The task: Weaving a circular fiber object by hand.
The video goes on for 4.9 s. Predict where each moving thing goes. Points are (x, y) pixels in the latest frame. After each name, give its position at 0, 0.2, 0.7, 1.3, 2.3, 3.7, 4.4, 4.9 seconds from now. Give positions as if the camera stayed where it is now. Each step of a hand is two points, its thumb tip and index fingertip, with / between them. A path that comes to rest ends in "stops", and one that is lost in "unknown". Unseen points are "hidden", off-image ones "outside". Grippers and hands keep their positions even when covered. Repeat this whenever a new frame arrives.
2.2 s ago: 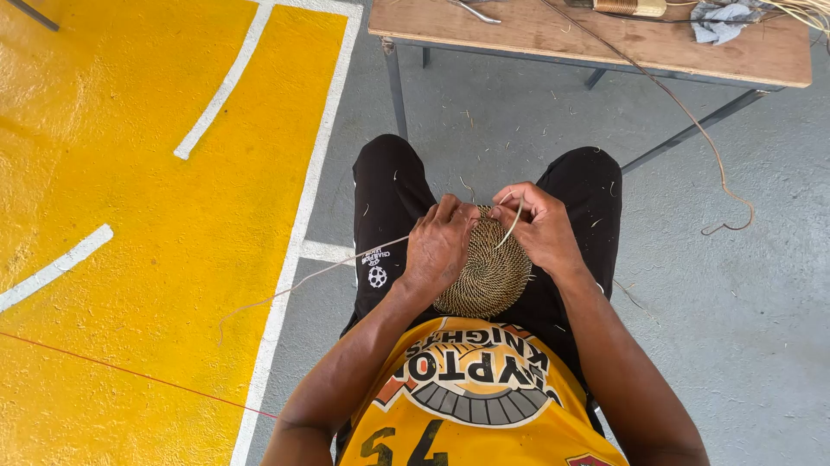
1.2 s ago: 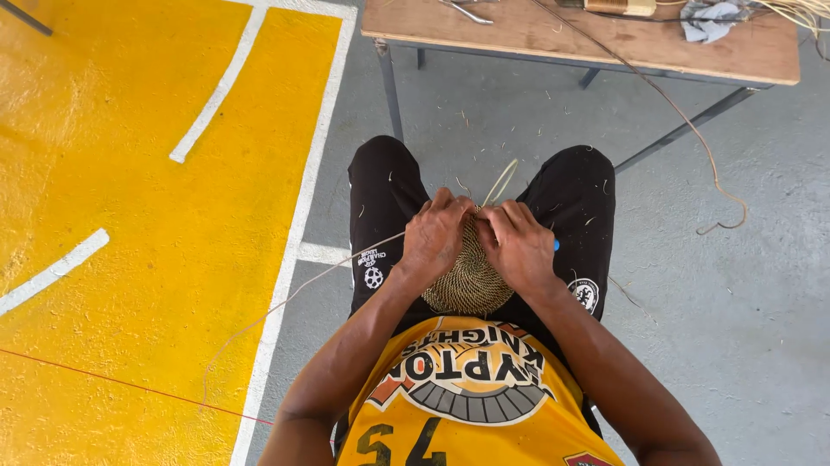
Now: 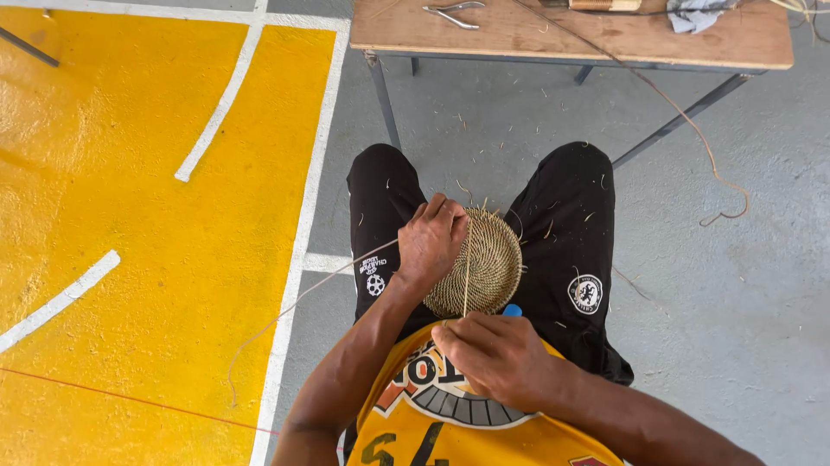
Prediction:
short pale weaving strand: (467, 278) (470, 258) (498, 221) (505, 222) (513, 225) (487, 187) (480, 205) (468, 255)
long thin core reed: (311, 287) (305, 285) (310, 289) (304, 287) (295, 291) (291, 294) (310, 285) (308, 294)
blue-handled awl: (512, 311) hidden hidden hidden hidden (543, 238) hidden hidden
right hand: (445, 341)/(442, 327) (477, 283)/(469, 265) (493, 200)/(489, 189) (485, 208)/(484, 201) (499, 220)/(503, 197) (473, 226)/(475, 221) (469, 254)/(466, 247) (482, 286)/(468, 257)

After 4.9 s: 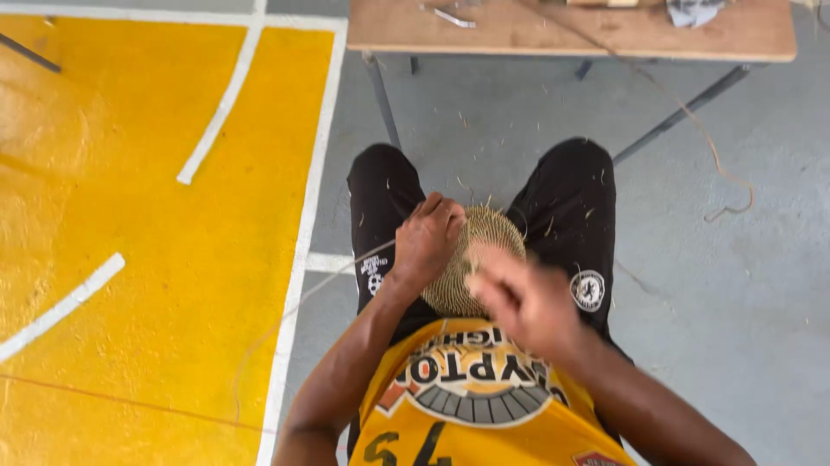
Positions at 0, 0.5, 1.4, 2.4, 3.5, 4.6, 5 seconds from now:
short pale weaving strand: (469, 252) (506, 220) (509, 218) (515, 219) (526, 227) (528, 220) (507, 213)
long thin core reed: (309, 291) (313, 293) (287, 281) (302, 244) (251, 286) (270, 316) (320, 303)
left hand: (460, 218)/(456, 217) (461, 223)/(465, 206) (464, 223)/(470, 206) (472, 229)/(462, 216) (447, 234)/(428, 236) (438, 242)/(422, 245) (468, 227)/(460, 213)
right hand: (483, 284)/(470, 255) (489, 201)/(486, 191) (483, 214)/(483, 188) (502, 227)/(513, 223) (501, 229)/(513, 221) (528, 226)/(535, 216) (524, 232)/(524, 221)

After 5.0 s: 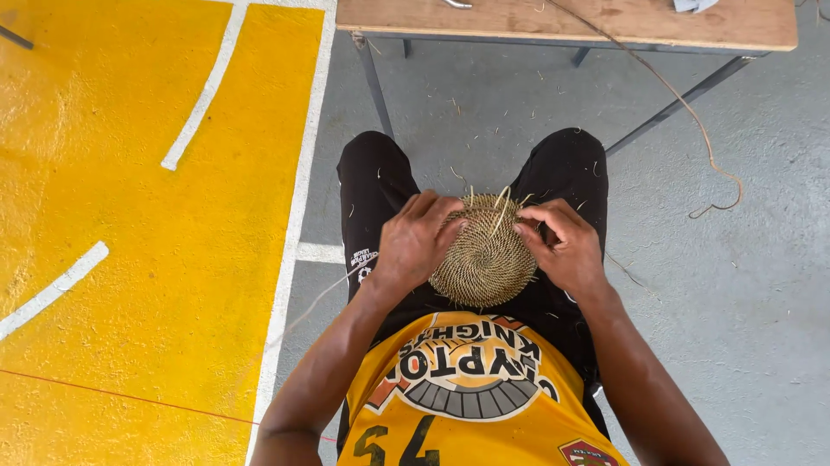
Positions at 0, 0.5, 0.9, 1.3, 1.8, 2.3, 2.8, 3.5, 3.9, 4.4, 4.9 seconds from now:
short pale weaving strand: (502, 207) (506, 214) (511, 213) (505, 208) (509, 178) (500, 175) (496, 179) (494, 192) (470, 263) (487, 218) (506, 207)
long thin core reed: (315, 302) (328, 291) (332, 304) (334, 311) (325, 290) (307, 281) (306, 299) (318, 283) (290, 294) (288, 292) (306, 287)
blue-handled awl: hidden hidden hidden hidden hidden (547, 244) hidden hidden (516, 291) hidden hidden
left hand: (464, 222)/(455, 208) (470, 220)/(463, 215) (468, 216)/(463, 210) (470, 215)/(466, 208) (466, 215)/(471, 200) (467, 217)/(491, 200) (466, 214)/(488, 205) (471, 217)/(489, 203) (475, 209)/(466, 209) (463, 214)/(467, 200) (468, 216)/(467, 204)
right hand: (519, 227)/(519, 215) (510, 221)/(518, 222) (505, 217)/(514, 219) (508, 225)/(515, 211) (501, 210)/(506, 206) (495, 194)/(497, 198) (491, 217)/(498, 214) (481, 239)/(482, 228) (452, 313)/(448, 301) (505, 188)/(502, 172) (498, 188)/(496, 183)

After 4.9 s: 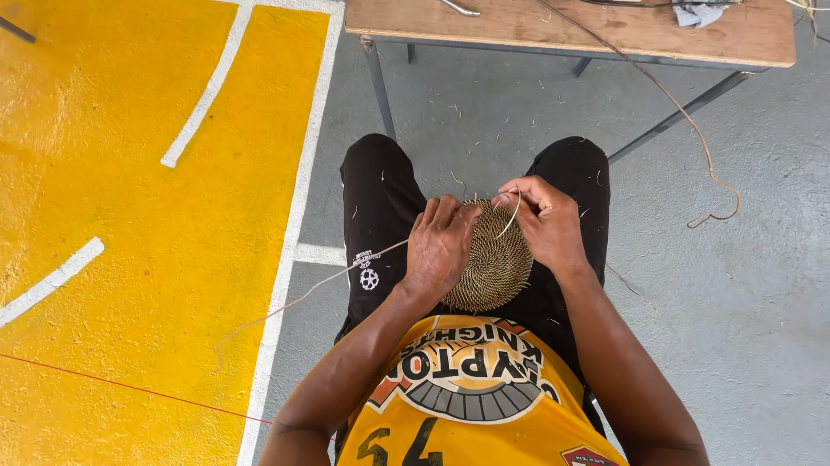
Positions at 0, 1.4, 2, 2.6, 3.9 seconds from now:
short pale weaving strand: (514, 214) (498, 210) (496, 197) (496, 189) (493, 233)
long thin core reed: (311, 289) (297, 294) (301, 296) (290, 303) (300, 319)
blue-handled awl: hidden hidden (557, 280) (561, 237) hidden
right hand: (505, 194)/(504, 189) (500, 227)/(501, 223) (483, 257)/(488, 262) (485, 224)/(491, 217) (506, 207)/(502, 193)

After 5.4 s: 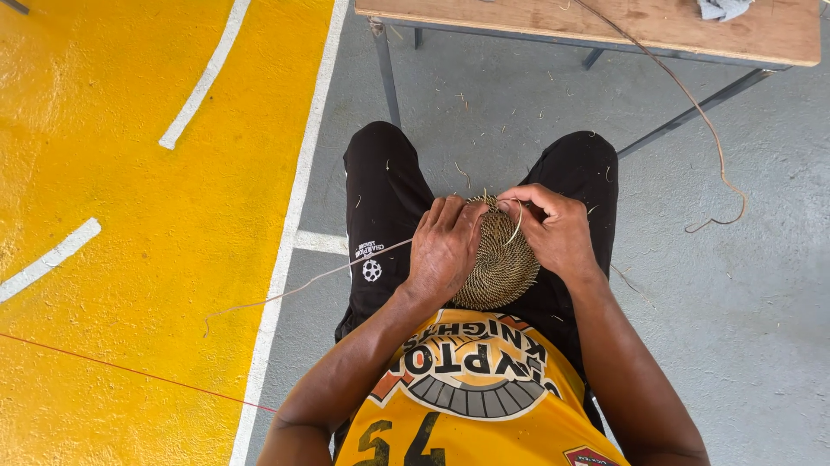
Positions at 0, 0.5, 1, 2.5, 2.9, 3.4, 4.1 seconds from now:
short pale weaving strand: (517, 220) (520, 221) (515, 219) (485, 229) (498, 228) (499, 230) (492, 229)
long thin core reed: (309, 283) (309, 282) (304, 278) (315, 265) (288, 251) (341, 283) (329, 263)
left hand: (479, 221)/(480, 205) (482, 221)/(481, 205) (486, 222)/(483, 212) (476, 216)/(481, 200) (477, 223)/(456, 212) (486, 222)/(478, 212) (493, 214)/(484, 209)
right hand: (506, 203)/(501, 194) (505, 207)/(503, 198) (498, 209)/(497, 208) (520, 235)/(528, 217) (513, 222)/(521, 221) (516, 223)/(523, 222) (488, 256)/(486, 247)

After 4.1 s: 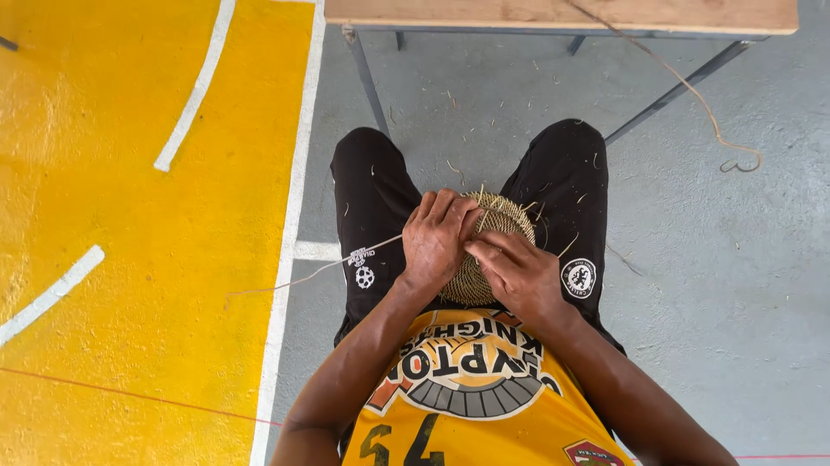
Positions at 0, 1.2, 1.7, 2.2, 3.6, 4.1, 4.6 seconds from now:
short pale weaving strand: (479, 227) (505, 208) (505, 209) (501, 213) (486, 233) (467, 237) (487, 210)
long thin core reed: (319, 271) (302, 286) (303, 287) (301, 286) (296, 288) (298, 291) (289, 281)
left hand: (479, 211)/(470, 206) (468, 217)/(464, 206) (468, 219)/(465, 207) (470, 219)/(466, 207) (468, 212)/(462, 210) (470, 212)/(457, 212) (459, 218)/(464, 201)
right hand: (477, 254)/(474, 244) (499, 190)/(499, 180) (498, 194)/(496, 186) (490, 203)/(490, 198) (479, 260)/(490, 225) (468, 268)/(468, 260) (487, 191)/(481, 179)

